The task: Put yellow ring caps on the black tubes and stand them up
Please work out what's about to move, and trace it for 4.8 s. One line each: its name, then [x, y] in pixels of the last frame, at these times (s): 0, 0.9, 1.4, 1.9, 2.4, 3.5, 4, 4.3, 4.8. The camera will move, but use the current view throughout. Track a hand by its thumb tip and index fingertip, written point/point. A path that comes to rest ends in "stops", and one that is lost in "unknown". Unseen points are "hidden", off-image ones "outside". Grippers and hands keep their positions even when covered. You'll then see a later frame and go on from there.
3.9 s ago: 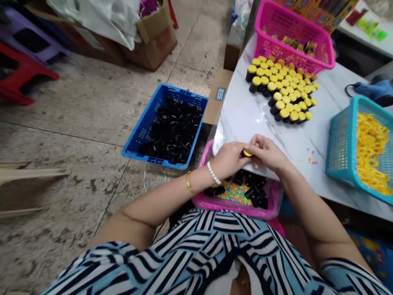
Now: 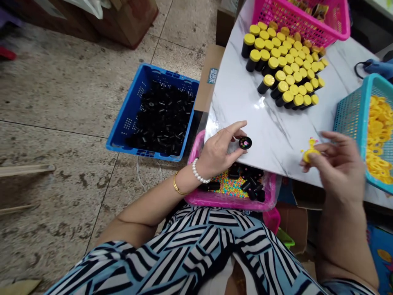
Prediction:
yellow ring cap: [310, 153] [278, 157] [260, 160] [271, 150] [263, 182] [251, 144] [253, 141] [254, 143] [258, 143]
left hand: [246, 149]/[247, 124] [244, 147]/[250, 130] [248, 149]/[250, 130] [245, 148]/[250, 129] [246, 149]/[251, 139] [246, 148]/[247, 142] [258, 134]/[252, 154] [253, 133]/[256, 148] [254, 147]/[263, 144]

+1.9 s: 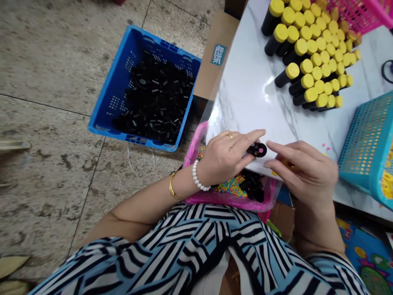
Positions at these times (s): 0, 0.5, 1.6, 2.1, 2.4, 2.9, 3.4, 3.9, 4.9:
yellow ring cap: [290, 165] [275, 199] [261, 158] [268, 155] [271, 163] [274, 158] [264, 154] [265, 150] [271, 167]
left hand: [255, 154]/[265, 133] [255, 155]/[263, 145] [256, 154]/[256, 146] [274, 142]/[262, 162] [267, 138]/[266, 155] [266, 154]/[275, 151] [263, 156]/[271, 153] [276, 142]/[272, 155] [267, 157]/[269, 130]
right hand: [269, 163]/[268, 146] [270, 184]/[263, 165] [255, 159]/[260, 142] [255, 156]/[261, 146] [262, 160]/[264, 140] [270, 149]/[270, 138] [265, 143]/[266, 138] [266, 140]/[266, 140] [269, 153]/[269, 141]

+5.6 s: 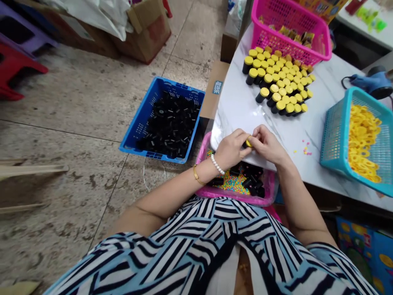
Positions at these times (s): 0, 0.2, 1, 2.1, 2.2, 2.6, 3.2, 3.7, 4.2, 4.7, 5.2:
black tube: [245, 144] [245, 143] [254, 94] [258, 90] stops
yellow ring cap: [249, 143] [250, 142] [259, 88] hidden hidden hidden [262, 83] stops
black tube: hidden hidden hidden hidden hidden [225, 177] [229, 180] [228, 182] [254, 167] [251, 145] [250, 144]
left hand: [252, 146]/[252, 142] [253, 147]/[250, 143] [255, 95]/[254, 88] [225, 183]/[228, 184] [227, 179]/[226, 181] [227, 183]/[233, 177] [229, 186]/[235, 179] [230, 189]/[235, 182] [252, 169]/[260, 162] [254, 155]/[254, 140] [251, 147]/[253, 139]
right hand: [248, 138]/[254, 137] [248, 139]/[253, 138] [265, 138]/[265, 136] [266, 180]/[264, 179] [269, 180]/[267, 179] [285, 188]/[285, 185] [276, 192]/[275, 190] [278, 192]/[278, 190] [287, 187]/[286, 185] [306, 178]/[303, 177] [342, 144]/[361, 129]

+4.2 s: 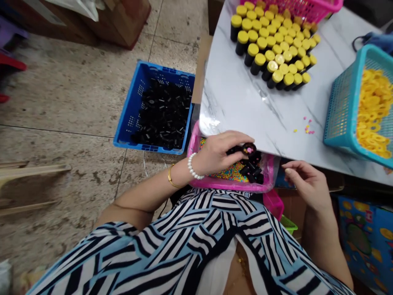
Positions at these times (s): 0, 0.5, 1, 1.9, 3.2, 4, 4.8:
black tube: [246, 150] [244, 126] [244, 124] [232, 115] [236, 121] stops
yellow ring cap: hidden hidden hidden hidden [271, 103] [239, 117] [240, 117]
handful of yellow ring caps: hidden hidden hidden outside [307, 122] [298, 116] [298, 116]
left hand: [245, 152]/[253, 143] [247, 137]/[246, 119] [244, 129]/[245, 119] [234, 121]/[231, 112] [243, 127]/[240, 117] [237, 125]/[240, 120] [247, 126]/[244, 115]
right hand: [285, 169]/[284, 167] [306, 157]/[303, 157] [348, 117]/[372, 98] [386, 88]/[392, 76] [271, 106]/[275, 102] [243, 125]/[242, 114] [248, 127]/[248, 105]

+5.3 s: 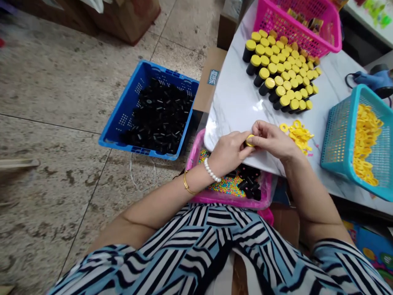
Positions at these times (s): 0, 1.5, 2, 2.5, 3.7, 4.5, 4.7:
black tube: [246, 143] [253, 100] stops
yellow ring cap: [250, 141] [258, 94] stops
black tube: hidden hidden hidden [223, 189] [240, 138] stops
yellow ring cap: hidden hidden hidden hidden [264, 144] [267, 151] [249, 142]
left hand: [252, 146]/[250, 145] [215, 184]/[220, 183] [219, 178]/[215, 178] [221, 194]/[228, 186] [241, 143]/[241, 134] stops
right hand: [246, 140]/[254, 135] [273, 170]/[272, 170] [283, 169]/[283, 168] [283, 172]/[282, 171] [266, 147]/[264, 136] [260, 148]/[263, 143] [252, 136]/[251, 135]

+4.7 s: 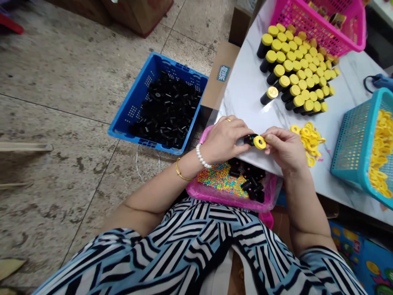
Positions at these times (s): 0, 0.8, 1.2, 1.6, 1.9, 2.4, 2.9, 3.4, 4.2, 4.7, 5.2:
black tube: [250, 140] [251, 140] [249, 140] [248, 140] [247, 138] [251, 145] [249, 140] [252, 142] [280, 115] [275, 117] [273, 117]
yellow ring cap: [260, 143] [259, 141] [255, 140] [255, 139] [255, 138] [254, 142] [254, 138] [256, 138] [284, 109] [279, 111] [276, 110]
left hand: [251, 144]/[254, 135] [251, 144]/[253, 135] [251, 144]/[253, 136] [253, 143]/[252, 137] [256, 142]/[253, 142] [260, 133]/[259, 145] [259, 147]/[261, 141] [266, 133]/[259, 141] [220, 156]/[222, 152] [213, 167]/[218, 161] [225, 174]/[221, 173]
right hand: [264, 136]/[262, 135] [258, 142]/[264, 136] [257, 136]/[263, 134] [256, 135]/[262, 135] [256, 134]/[263, 135] [258, 133]/[262, 133] [250, 137]/[256, 132] [255, 137]/[259, 132] [276, 109]/[287, 104] [276, 118]/[282, 111] [275, 119]/[282, 112]

